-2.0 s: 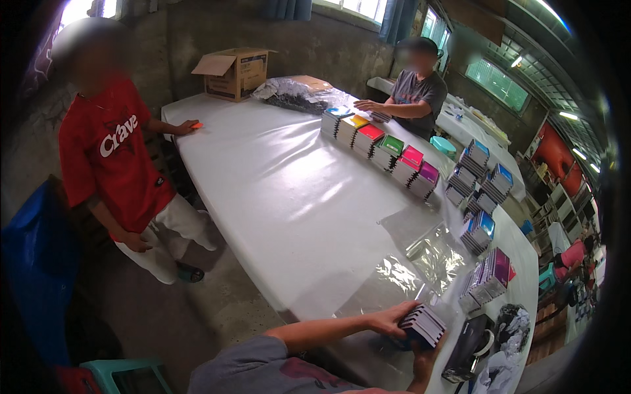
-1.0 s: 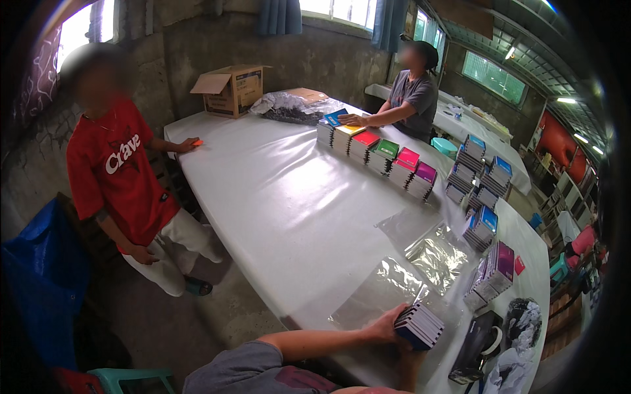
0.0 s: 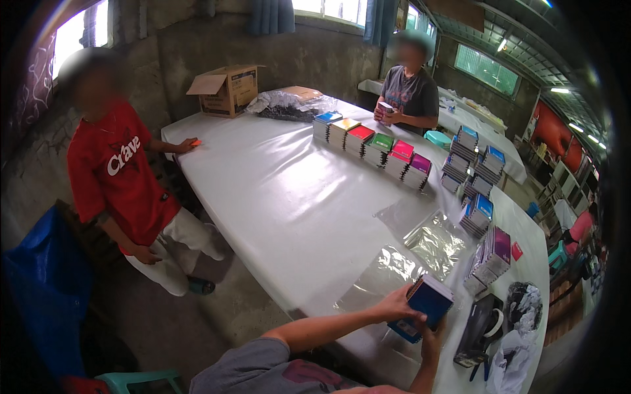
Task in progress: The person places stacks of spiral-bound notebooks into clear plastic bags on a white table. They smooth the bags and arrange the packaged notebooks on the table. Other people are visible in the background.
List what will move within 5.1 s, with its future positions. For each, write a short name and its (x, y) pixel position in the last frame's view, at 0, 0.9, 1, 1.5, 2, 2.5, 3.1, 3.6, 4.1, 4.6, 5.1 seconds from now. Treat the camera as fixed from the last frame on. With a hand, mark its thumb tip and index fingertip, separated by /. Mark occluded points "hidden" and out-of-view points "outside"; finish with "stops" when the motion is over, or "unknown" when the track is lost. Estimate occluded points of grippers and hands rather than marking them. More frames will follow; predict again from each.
stack of spiral notebooks with blue cover: (424, 307) (409, 320) stops
clear plastic wrapping sheet: (385, 294) (392, 295) (393, 294) (395, 295) (396, 295) (398, 295) (402, 295) (401, 295) (402, 292) (398, 294) (390, 295)
left hand: (423, 318)/(420, 289) (385, 316)/(380, 293) (385, 316)/(380, 292) unknown
right hand: (418, 321)/(432, 304) (416, 324)/(413, 316) stops

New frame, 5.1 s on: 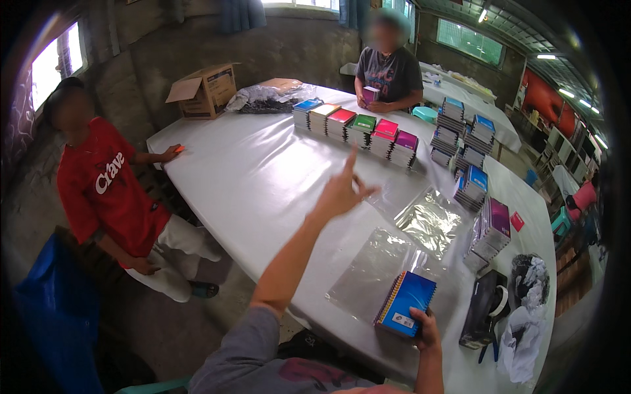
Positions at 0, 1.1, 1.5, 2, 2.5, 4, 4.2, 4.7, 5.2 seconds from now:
left hand: (379, 191)/(352, 143) (379, 295)/(381, 268) (372, 278)/(369, 250) (368, 271)/(370, 255) (368, 274)/(368, 262) stops

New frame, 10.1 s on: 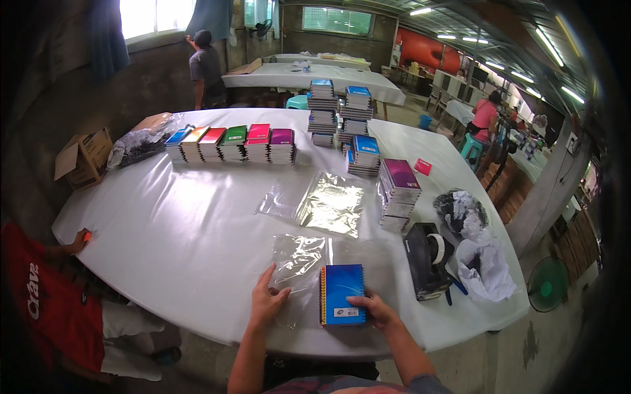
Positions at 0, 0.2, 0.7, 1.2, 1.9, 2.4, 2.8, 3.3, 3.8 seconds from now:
stack of spiral notebooks with blue cover: (342, 295) (341, 296) (341, 295) (341, 295) (358, 285) (333, 274) (331, 275) stops
left hand: (288, 290)/(273, 264) (287, 291)/(274, 267) (289, 291)/(276, 268) (288, 292)/(274, 267) (293, 293)/(278, 263) (296, 293)/(286, 258) (314, 297)/(312, 254) (326, 298)/(326, 257) (348, 308)/(318, 245)
right hand: (349, 299)/(346, 291) (347, 300)/(343, 291) (347, 299)/(343, 291) (347, 300)/(344, 290) (368, 288)/(360, 283) (339, 271)/(336, 272) (338, 271)/(334, 273) (333, 273)/(329, 274) (329, 269)/(351, 251)

